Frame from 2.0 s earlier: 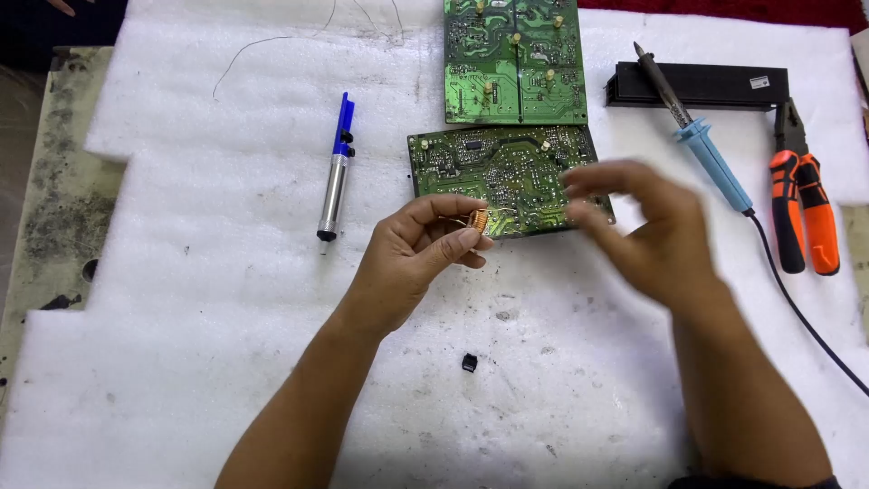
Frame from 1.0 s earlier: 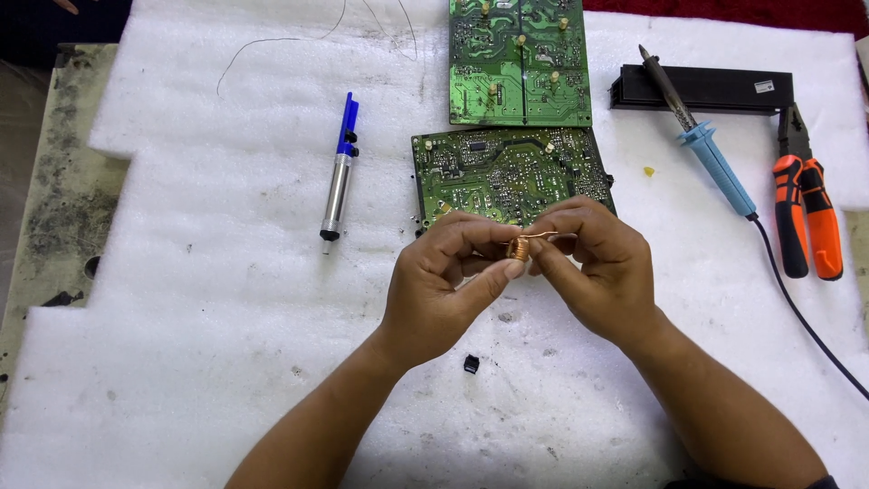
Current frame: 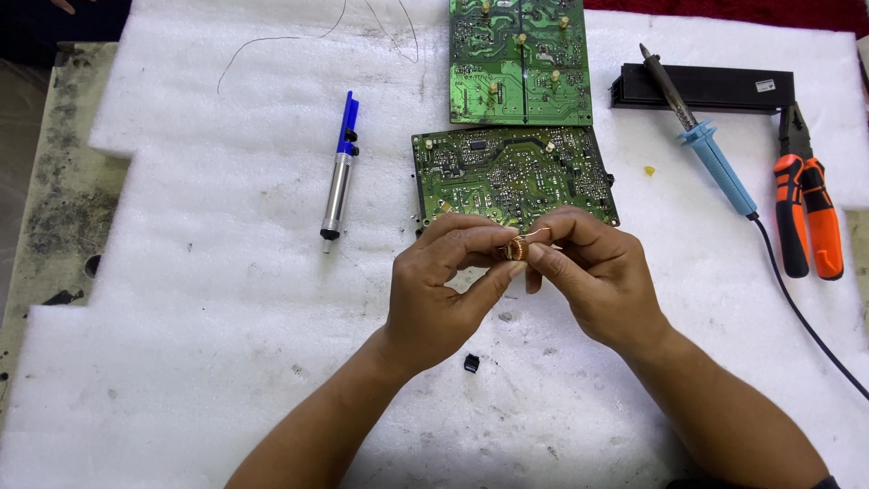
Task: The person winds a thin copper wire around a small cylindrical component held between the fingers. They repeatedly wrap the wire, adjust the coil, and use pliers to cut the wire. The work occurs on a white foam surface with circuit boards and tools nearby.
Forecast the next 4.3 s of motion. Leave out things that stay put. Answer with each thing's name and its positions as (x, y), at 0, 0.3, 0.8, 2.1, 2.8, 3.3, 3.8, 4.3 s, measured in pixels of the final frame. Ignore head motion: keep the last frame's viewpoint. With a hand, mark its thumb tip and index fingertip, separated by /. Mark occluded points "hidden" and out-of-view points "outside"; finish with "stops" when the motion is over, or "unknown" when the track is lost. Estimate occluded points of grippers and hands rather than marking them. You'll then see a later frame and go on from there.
small copper wire coil: (516, 249) (518, 253) (518, 254) (500, 257) (512, 261) (505, 256) (507, 271) (513, 269)
left hand: (517, 262)/(512, 233) (519, 266)/(517, 235) (518, 265)/(513, 238) (500, 262)/(507, 240) (516, 277)/(512, 247) (506, 272)/(506, 243) (514, 284)/(523, 256) (514, 282)/(518, 260)
right hand: (527, 247)/(524, 248) (525, 245)/(521, 242) (522, 244)/(515, 239) (518, 254)/(519, 248) (535, 252)/(526, 248) (529, 252)/(526, 241) (526, 273)/(519, 258) (529, 265)/(531, 252)

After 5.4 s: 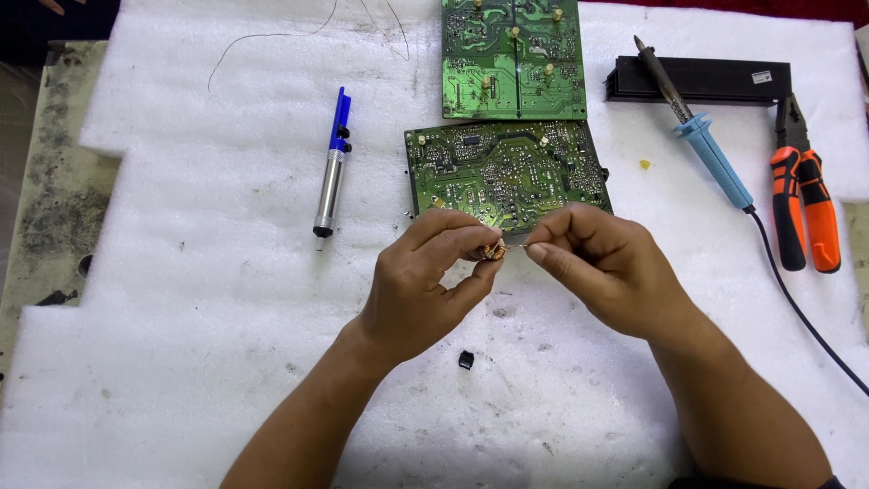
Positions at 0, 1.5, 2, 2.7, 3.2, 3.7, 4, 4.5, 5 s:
small copper wire coil: (494, 250) (485, 234) (508, 253) (488, 239) (500, 256) (497, 255) (491, 249) (489, 237) (492, 231)
left hand: (493, 255)/(496, 236) (487, 250)/(483, 215) (508, 260)/(509, 238) (490, 243)/(490, 224) (500, 255)/(508, 245) (501, 254)/(501, 238) (498, 254)/(496, 236) (493, 255)/(490, 221) (497, 249)/(487, 218)
right hand: (534, 252)/(529, 250) (516, 239)/(510, 224) (522, 252)/(532, 280) (525, 250)/(527, 250) (511, 255)/(510, 257) (512, 257)/(521, 258) (522, 262)/(532, 244) (557, 214)/(541, 205) (509, 241)/(509, 231)

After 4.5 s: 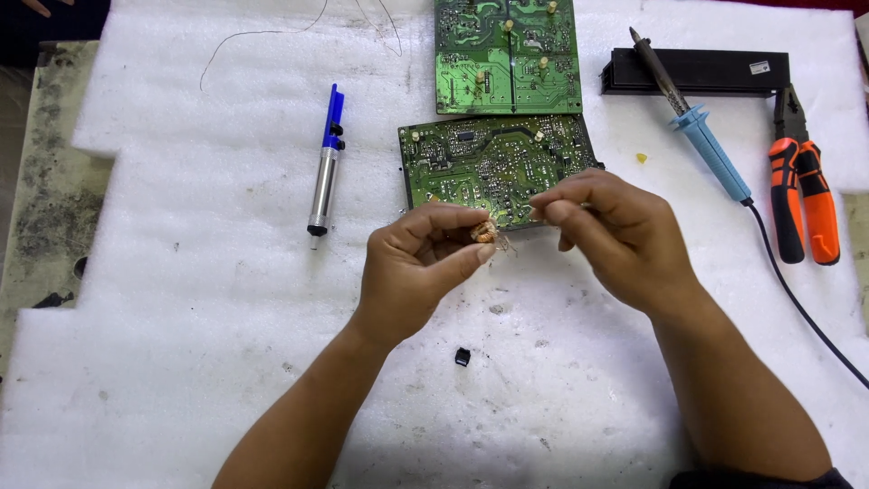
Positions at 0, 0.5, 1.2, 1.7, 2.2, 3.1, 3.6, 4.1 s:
small copper wire coil: (485, 234) (488, 228) (461, 222) (489, 243) (484, 241) (480, 227) (453, 212) (475, 232)
left hand: (489, 252)/(485, 218) (493, 246)/(482, 215) (466, 224)/(462, 207) (492, 242)/(496, 231) (486, 241)/(488, 227) (485, 244)/(476, 214) (455, 218)/(447, 195) (474, 230)/(480, 218)
right hand: (553, 210)/(537, 201) (505, 238)/(505, 227) (525, 234)/(534, 254) (507, 255)/(499, 249) (510, 260)/(502, 254) (507, 257)/(502, 220) (508, 246)/(517, 272) (512, 245)/(513, 244)

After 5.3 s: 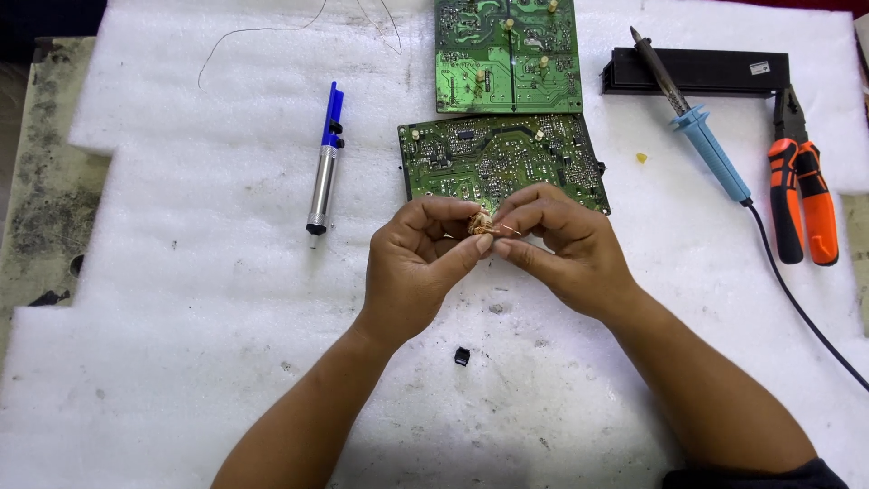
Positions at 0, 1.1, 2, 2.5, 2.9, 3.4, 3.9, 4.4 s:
small copper wire coil: (481, 224) (485, 244) (480, 225) (414, 184) (462, 221) (463, 222) (473, 219) (479, 220)
left hand: (484, 241)/(475, 212) (486, 241)/(488, 233) (487, 241)/(476, 211) (421, 191)/(409, 174) (468, 220)/(461, 209) (471, 225)/(463, 211) (478, 238)/(474, 196) (480, 230)/(475, 205)
right hand: (495, 246)/(495, 233) (497, 256)/(491, 246) (490, 252)/(495, 237) (523, 265)/(511, 264) (514, 248)/(516, 235) (510, 253)/(518, 235) (561, 207)/(517, 224) (504, 254)/(503, 252)

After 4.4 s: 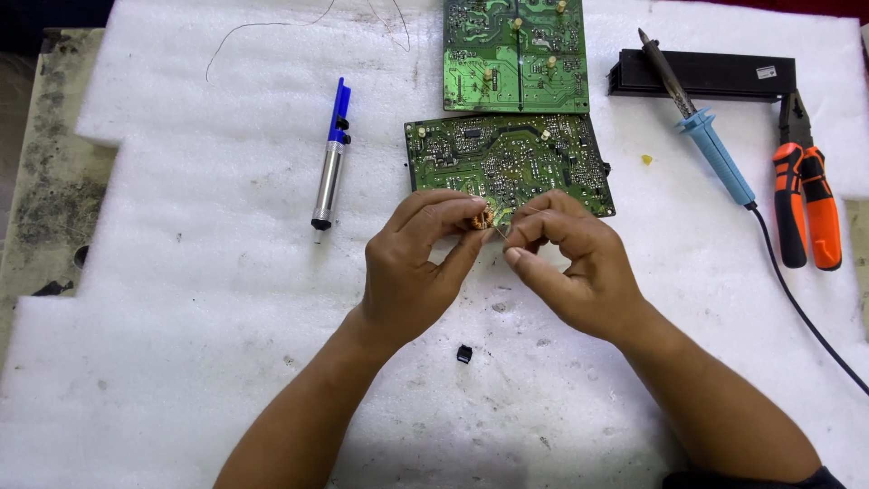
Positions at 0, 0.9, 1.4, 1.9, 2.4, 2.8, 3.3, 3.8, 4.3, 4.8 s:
small copper wire coil: (482, 217) (422, 178) (480, 227) (495, 239) (493, 244) (499, 240) (471, 211) (492, 226) (479, 212) (407, 164)
left hand: (483, 228)/(479, 202) (431, 191)/(419, 164) (481, 229)/(483, 213) (499, 249)/(497, 224) (496, 248)/(494, 233) (497, 245)/(499, 237) (475, 228)/(464, 204) (494, 237)/(485, 201) (481, 228)/(453, 183) (417, 179)/(387, 155)
right hand: (506, 252)/(506, 250) (555, 263)/(540, 236) (540, 249)/(541, 240) (512, 254)/(514, 232) (505, 251)/(502, 241) (523, 241)/(508, 238) (501, 251)/(518, 221) (509, 258)/(514, 270) (507, 247)/(513, 248) (523, 340)/(510, 354)

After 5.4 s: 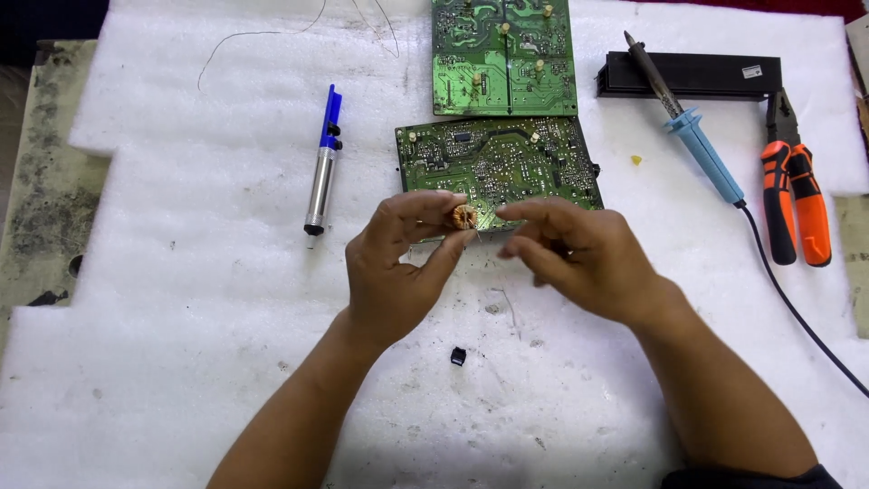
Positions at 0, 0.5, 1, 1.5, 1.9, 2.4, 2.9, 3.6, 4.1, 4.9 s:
small copper wire coil: (464, 217) (485, 243) (488, 244) (473, 219) (374, 155) (472, 222) (485, 233) (474, 218) (399, 166) (489, 239)
left hand: (467, 234)/(446, 200) (491, 254)/(489, 225) (496, 257)/(485, 226) (480, 238)/(457, 202) (381, 164)/(356, 149) (476, 234)/(471, 214) (486, 241)/(485, 219) (477, 234)/(463, 207) (405, 177)/(390, 161) (494, 250)/(484, 227)
right hand: (513, 246)/(500, 213) (511, 242)/(499, 240) (501, 255)/(508, 237) (485, 263)/(490, 257) (521, 292)/(471, 316) (508, 265)/(538, 212) (501, 233)/(500, 227) (482, 251)/(480, 248) (472, 295)/(477, 323) (508, 247)/(521, 234)

